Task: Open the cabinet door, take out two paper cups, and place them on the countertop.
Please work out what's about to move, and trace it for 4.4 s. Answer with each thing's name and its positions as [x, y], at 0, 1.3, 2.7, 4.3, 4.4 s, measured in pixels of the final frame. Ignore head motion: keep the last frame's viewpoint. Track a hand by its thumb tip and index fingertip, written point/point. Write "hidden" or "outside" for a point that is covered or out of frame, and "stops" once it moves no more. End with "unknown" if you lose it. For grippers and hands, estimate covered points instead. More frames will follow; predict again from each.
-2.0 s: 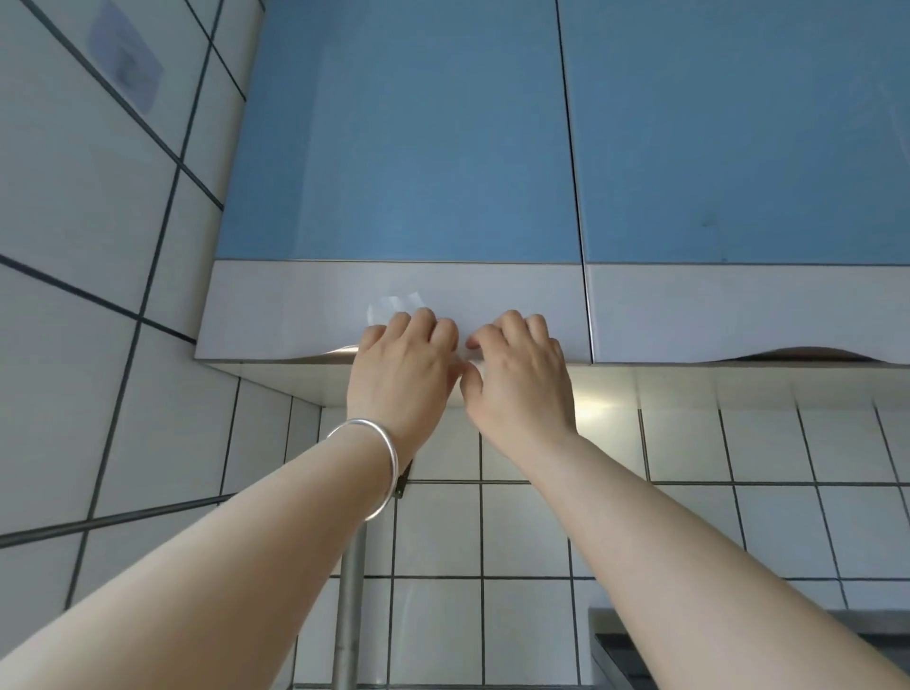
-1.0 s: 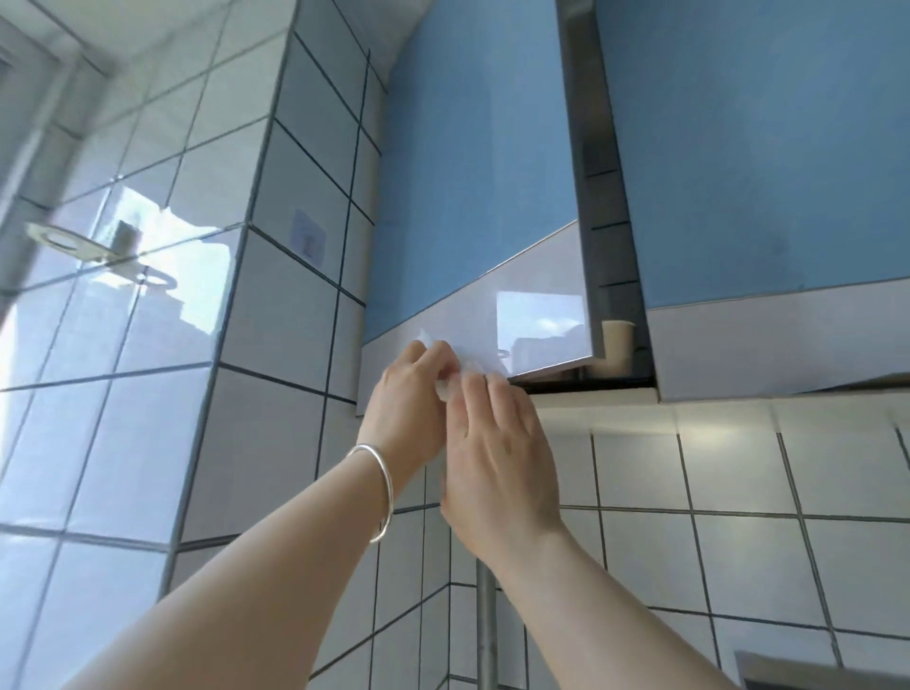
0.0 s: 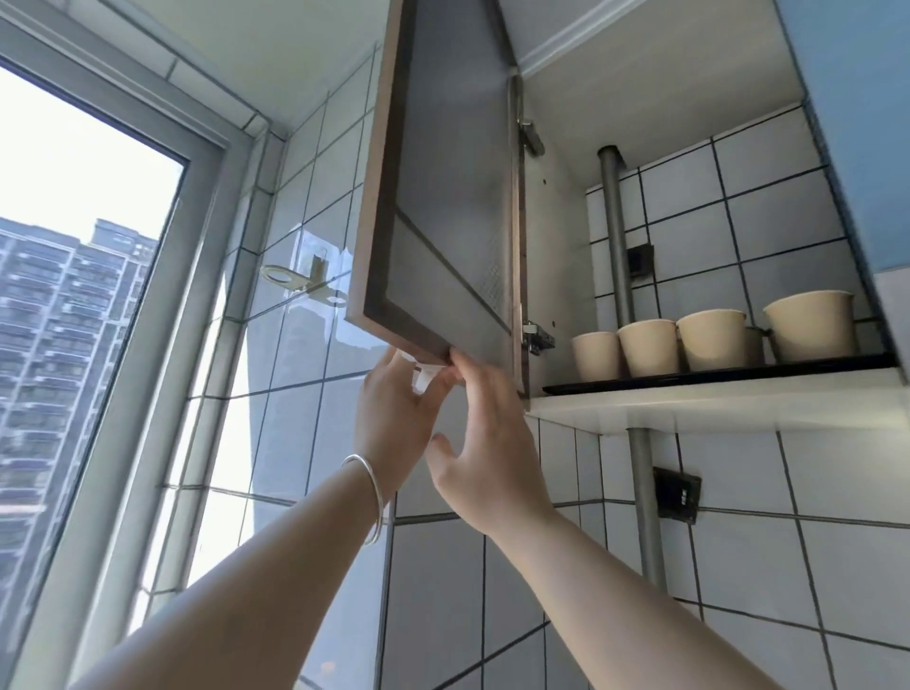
blue cabinet door: [444, 185] [403, 255] [403, 255] hidden hidden
tan paper cup: [812, 327] [812, 327] [798, 313] hidden hidden
left hand: [451, 364]/[451, 377] [577, 421]/[547, 400] [736, 317]/[684, 321] unknown
right hand: [431, 431]/[446, 347] [616, 433]/[630, 383] [759, 316]/[794, 300] unknown

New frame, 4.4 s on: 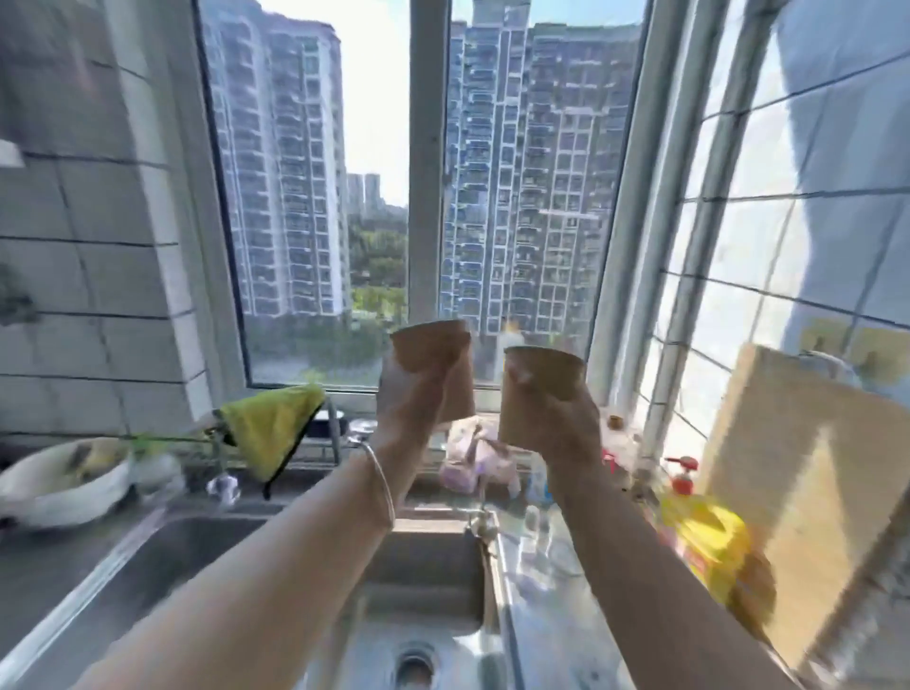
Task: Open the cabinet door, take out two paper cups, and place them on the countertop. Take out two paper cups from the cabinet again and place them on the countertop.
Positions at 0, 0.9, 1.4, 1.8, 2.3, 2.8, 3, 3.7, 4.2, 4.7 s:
tan paper cup: [434, 373] outside hidden hidden hidden hidden hidden hidden hidden hidden
tan paper cup: [539, 398] outside outside hidden hidden outside hidden hidden hidden hidden
left hand: [468, 331]/[454, 339] outside unknown
right hand: [501, 371]/[505, 375] outside unknown

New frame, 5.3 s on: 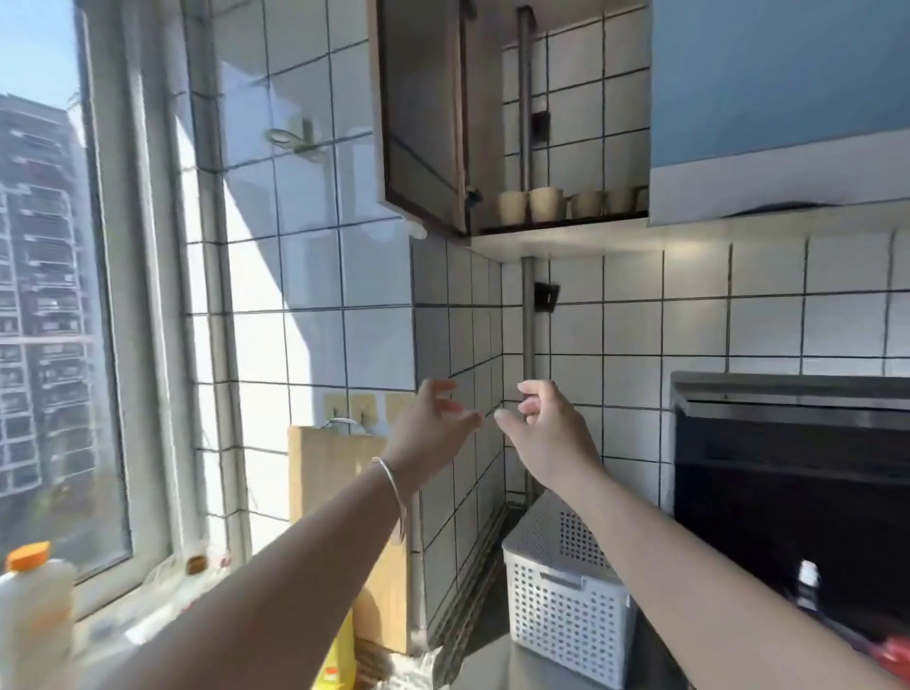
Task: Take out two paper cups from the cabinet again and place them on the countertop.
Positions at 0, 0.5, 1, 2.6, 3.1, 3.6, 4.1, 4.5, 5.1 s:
tan paper cup: [512, 208] [512, 208] [512, 208] [517, 211] [394, 341] hidden hidden hidden hidden
tan paper cup: [546, 205] [546, 205] [546, 205] [554, 216] [461, 388] hidden hidden hidden hidden
left hand: [481, 407]/[458, 379] [528, 310]/[512, 295] [548, 244]/[533, 235] [534, 203]/[525, 202] unknown
right hand: [498, 404]/[518, 379] [549, 296]/[563, 280] [562, 250]/[568, 241] [534, 204]/[543, 203] [433, 376]/[444, 375] unknown

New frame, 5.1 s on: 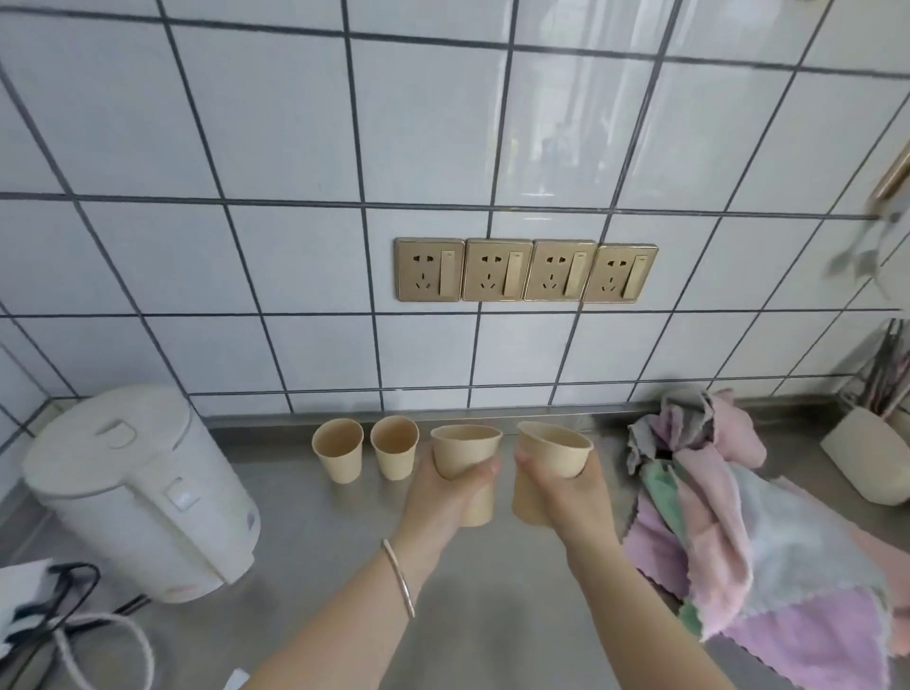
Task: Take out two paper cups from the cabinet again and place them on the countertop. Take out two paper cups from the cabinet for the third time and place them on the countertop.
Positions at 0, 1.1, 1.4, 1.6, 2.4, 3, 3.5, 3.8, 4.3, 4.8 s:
tan paper cup: [466, 472] [461, 435] [458, 439] [457, 440] [459, 447] hidden hidden hidden hidden hidden
tan paper cup: [549, 472] [512, 424] [512, 428] [511, 432] [509, 447] hidden hidden hidden hidden hidden
left hand: [501, 462]/[473, 443] [480, 458]/[451, 428] [479, 459]/[445, 430] [477, 469]/[437, 435] [552, 566]/[532, 511] unknown
right hand: [517, 453]/[545, 442] [489, 453]/[511, 423] [489, 456]/[512, 428] [491, 467]/[517, 436] [598, 599]/[636, 589] unknown

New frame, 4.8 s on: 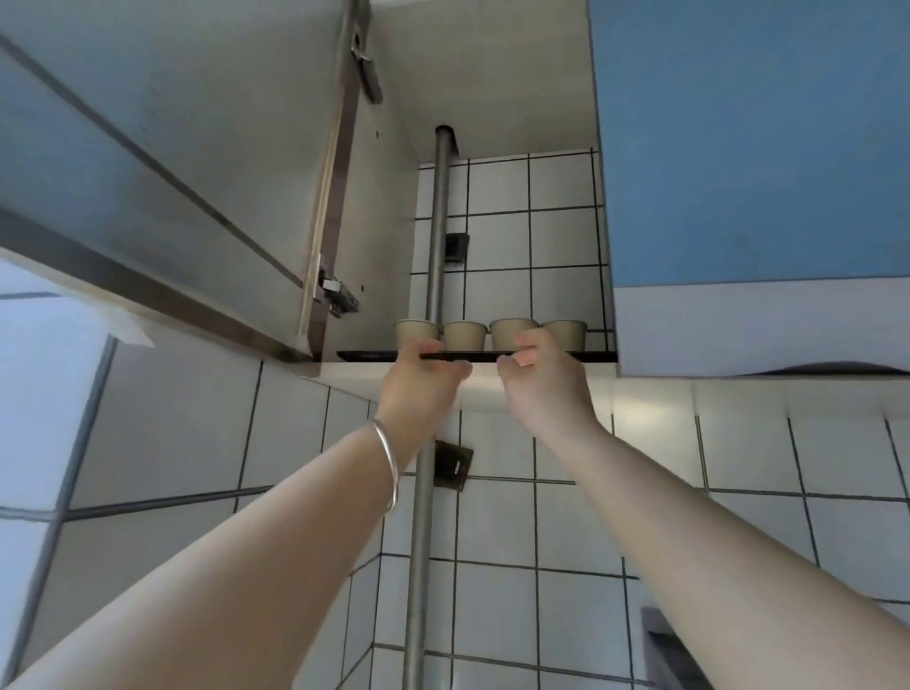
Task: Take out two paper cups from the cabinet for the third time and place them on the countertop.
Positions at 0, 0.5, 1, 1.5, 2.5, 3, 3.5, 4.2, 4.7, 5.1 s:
tan paper cup: [464, 337] [464, 337] [459, 338] [455, 326] [468, 345] outside hidden hidden hidden hidden
left hand: [466, 359]/[440, 341] [430, 308]/[408, 291] [438, 337]/[402, 309] [431, 313]/[392, 294] [433, 280]/[386, 290] outside unknown
right hand: [503, 353]/[509, 336] [460, 318]/[476, 306] [458, 318]/[473, 323] [464, 301]/[465, 305] [444, 287]/[484, 291] outside unknown

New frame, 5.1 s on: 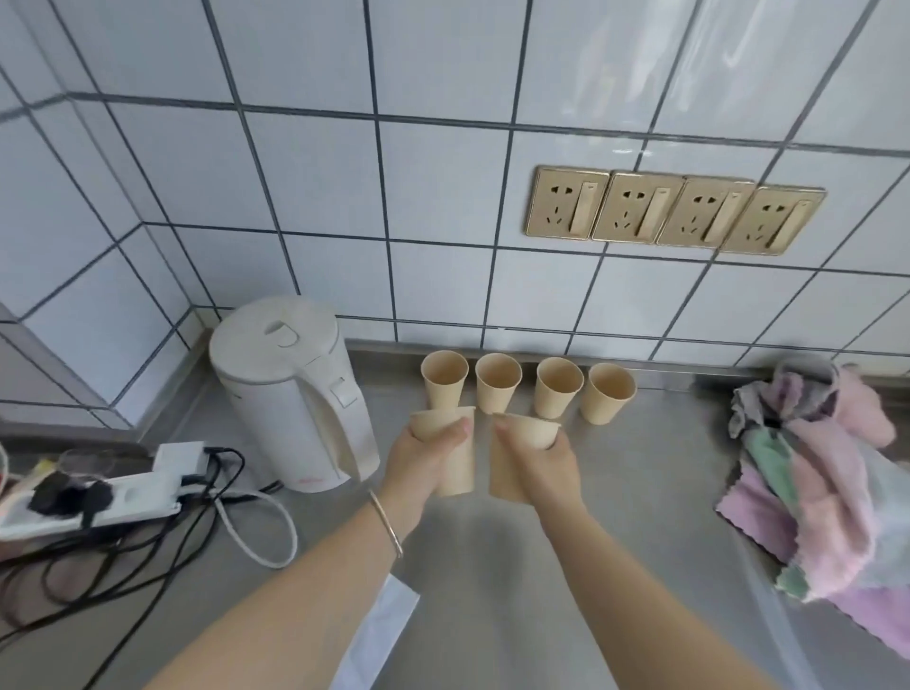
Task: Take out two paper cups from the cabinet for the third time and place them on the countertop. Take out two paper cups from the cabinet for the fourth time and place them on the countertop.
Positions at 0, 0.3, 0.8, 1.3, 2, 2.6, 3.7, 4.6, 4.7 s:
tan paper cup: [444, 451] [445, 431] [439, 424] [442, 427] [439, 430] [439, 430] hidden hidden hidden
tan paper cup: [522, 457] [505, 424] [498, 417] [497, 425] [493, 433] [493, 433] hidden hidden hidden
left hand: [469, 419]/[457, 420] [477, 426]/[449, 413] [463, 442]/[430, 413] [469, 460]/[418, 417] [470, 487]/[459, 465] outside unknown
right hand: [497, 420]/[521, 424] [476, 434]/[502, 409] [475, 440]/[506, 410] [479, 455]/[511, 428] [547, 504]/[587, 487] outside unknown

